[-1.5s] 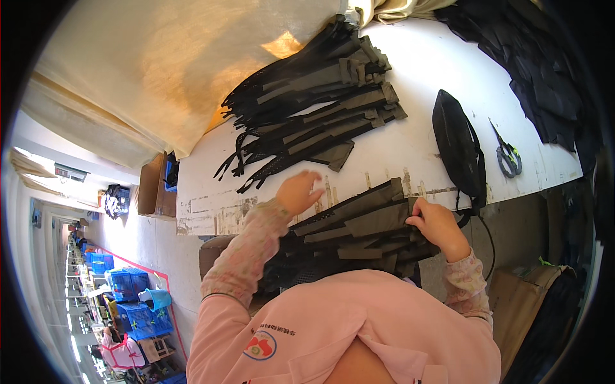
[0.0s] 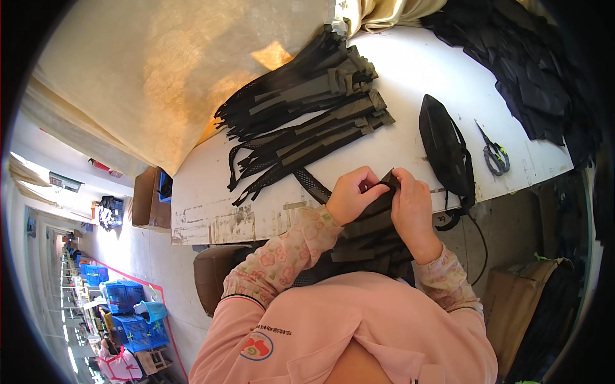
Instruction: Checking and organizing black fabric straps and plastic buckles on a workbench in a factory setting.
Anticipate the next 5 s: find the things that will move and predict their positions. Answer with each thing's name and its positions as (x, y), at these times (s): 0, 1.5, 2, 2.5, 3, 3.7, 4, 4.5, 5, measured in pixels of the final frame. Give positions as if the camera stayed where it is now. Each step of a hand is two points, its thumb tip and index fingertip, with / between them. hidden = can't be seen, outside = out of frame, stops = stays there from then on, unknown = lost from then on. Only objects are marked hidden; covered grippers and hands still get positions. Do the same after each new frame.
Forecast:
black mesh fabric strap: (357, 217) (355, 209) (357, 208) (372, 200) (347, 207) (347, 207) (347, 207) hidden hidden
black mesh fabric strap: hidden hidden hidden hidden hidden (337, 153) (339, 155) (362, 187) (371, 196)
bundle of black mesh straps: (312, 139) (312, 139) (312, 139) (312, 139) (315, 130) (316, 162) (304, 166) stops
left hand: (385, 190)/(375, 189) (371, 195)/(375, 190) (374, 187)/(373, 200) (346, 238)/(348, 227) (327, 178)/(317, 147) (329, 205)/(319, 171) (337, 168)/(330, 143) (371, 169)/(363, 169) (375, 198)/(361, 194)
right hand: (389, 192)/(396, 171) (387, 189)/(391, 185) (387, 190)/(390, 196) (413, 183)/(414, 181) (400, 222)/(411, 218) (387, 142)/(398, 127) (382, 155)/(384, 139) (378, 176)/(384, 155) (382, 169)/(390, 173)

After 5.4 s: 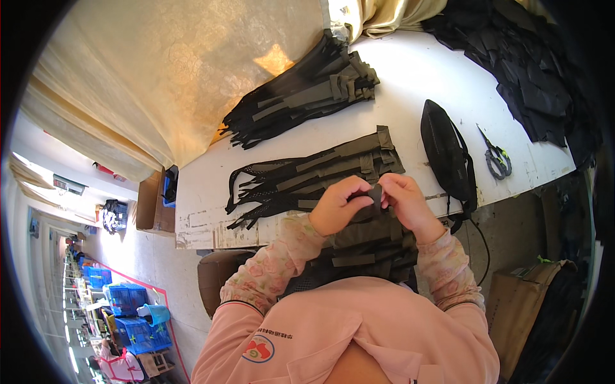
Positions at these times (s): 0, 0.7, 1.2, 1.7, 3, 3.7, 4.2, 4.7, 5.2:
black mesh fabric strap: (369, 205) (357, 196) (355, 208) (351, 217) hidden hidden hidden hidden hidden
black mesh fabric strap: hidden hidden hidden hidden (348, 192) (361, 203) (379, 202) (359, 209) (353, 217)
left hand: (369, 203)/(368, 198) (361, 205)/(367, 191) (365, 189)/(369, 195) (323, 254)/(318, 237) (320, 203)/(317, 188) (368, 185)/(358, 185) (376, 210)/(364, 209) (359, 198)/(365, 193) (362, 201)/(368, 194)
right hand: (383, 180)/(381, 189) (375, 193)/(379, 190) (374, 194)/(378, 192) (402, 233)/(408, 219) (388, 189)/(390, 171) (372, 188)/(375, 166) (383, 176)/(391, 182) (378, 201)/(370, 200) (376, 196)/(380, 196)

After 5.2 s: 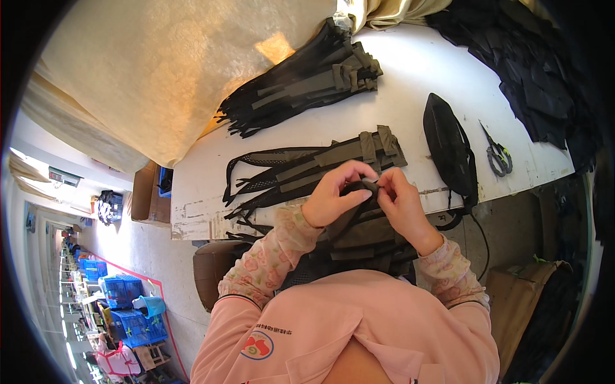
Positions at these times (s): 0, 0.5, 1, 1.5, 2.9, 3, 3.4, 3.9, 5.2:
black mesh fabric strap: hidden hidden (337, 152) (363, 188) (363, 202) (361, 203) (357, 208) (359, 204) (348, 207)
black mesh fabric strap: hidden hidden hidden (286, 155) (286, 155) (286, 155) (286, 155) (286, 155) (314, 142)
left hand: (364, 192)/(371, 185) (372, 180)/(375, 194) (337, 163)/(334, 156) (365, 197)/(365, 187) (367, 187)/(373, 183) (364, 183)/(371, 179) (369, 191)/(374, 182) (376, 182)/(379, 191) (314, 141)/(304, 139)
right hand: (379, 188)/(382, 188) (385, 190)/(388, 196) (402, 196)/(412, 193) (387, 184)/(384, 168) (385, 201)/(374, 197) (382, 209)/(368, 201) (386, 187)/(388, 184) (385, 192)/(390, 193) (386, 215)/(395, 194)

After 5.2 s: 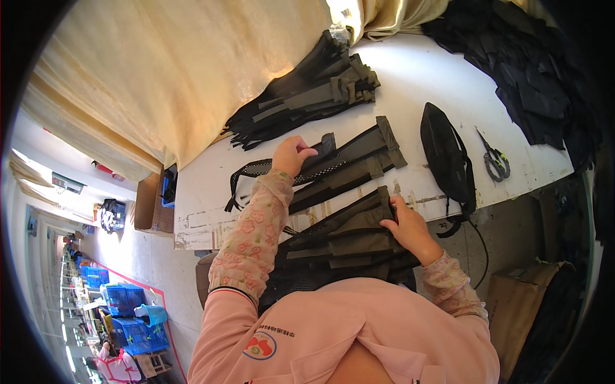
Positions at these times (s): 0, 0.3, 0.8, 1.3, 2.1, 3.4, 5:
black mesh fabric strap: (315, 154) (340, 170) (363, 204) (365, 211) (367, 212) (360, 198) (346, 216)
left hand: (315, 153)/(305, 151) (336, 163)/(335, 154) (371, 190)/(362, 187) (373, 200)/(362, 198) (370, 212)/(365, 203) (375, 208)/(375, 204) (341, 196)/(334, 183)
right hand: (385, 224)/(394, 204) (380, 198)/(397, 170) (380, 191)/(378, 170) (386, 200)/(372, 181) (383, 194)/(380, 201) (381, 192)/(386, 194) (390, 180)/(397, 172)

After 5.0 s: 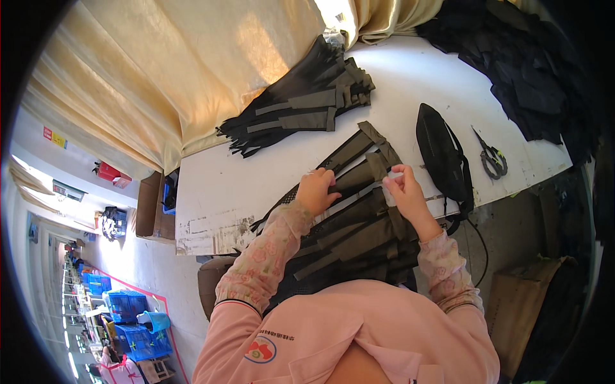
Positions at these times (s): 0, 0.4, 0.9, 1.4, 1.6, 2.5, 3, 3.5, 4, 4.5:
black mesh fabric strap: (348, 180) (361, 189) (360, 211) (375, 207) (370, 219) (352, 213) (361, 201) (361, 224) (361, 224) hidden
black mesh fabric strap: hidden hidden (346, 182) (346, 182) (346, 182) (346, 182) (346, 182) (350, 182) (362, 196) (359, 198)
left hand: (338, 199)/(331, 186) (356, 201)/(352, 188) (369, 194)/(358, 193) (375, 214)/(367, 209) (372, 211)/(371, 204) (370, 194)/(369, 198) (345, 227)/(345, 214) (338, 196)/(326, 189) (332, 213)/(321, 203) (365, 188)/(364, 187)
right hand: (386, 181)/(393, 173) (379, 185)/(383, 169) (376, 192)/(378, 173) (386, 183)/(387, 191) (383, 189)/(380, 196) (375, 203)/(381, 201) (411, 191)/(419, 188) (409, 217)/(419, 212) (397, 169)/(399, 160) (367, 197)/(374, 172)

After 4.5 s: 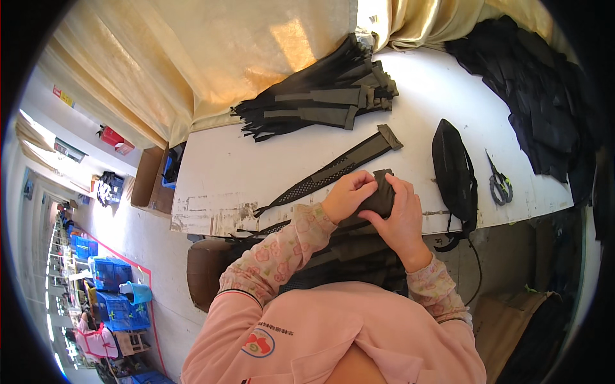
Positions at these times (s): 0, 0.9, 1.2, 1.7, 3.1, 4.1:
black mesh fabric strap: (373, 200) (400, 209) (393, 210) (398, 199) (352, 213) hidden
black mesh fabric strap: (336, 167) (336, 167) (336, 167) (336, 167) (356, 172) (360, 219)
left hand: (378, 191)/(377, 190) (398, 216)/(391, 206) (397, 200)/(398, 191) (397, 204)/(399, 195) (335, 180)/(334, 172) (376, 191)/(369, 192)
right hand: (380, 200)/(392, 177) (411, 182)/(409, 191) (407, 201)/(399, 190) (408, 194)/(407, 181) (412, 179)/(428, 164) (381, 201)/(382, 178)

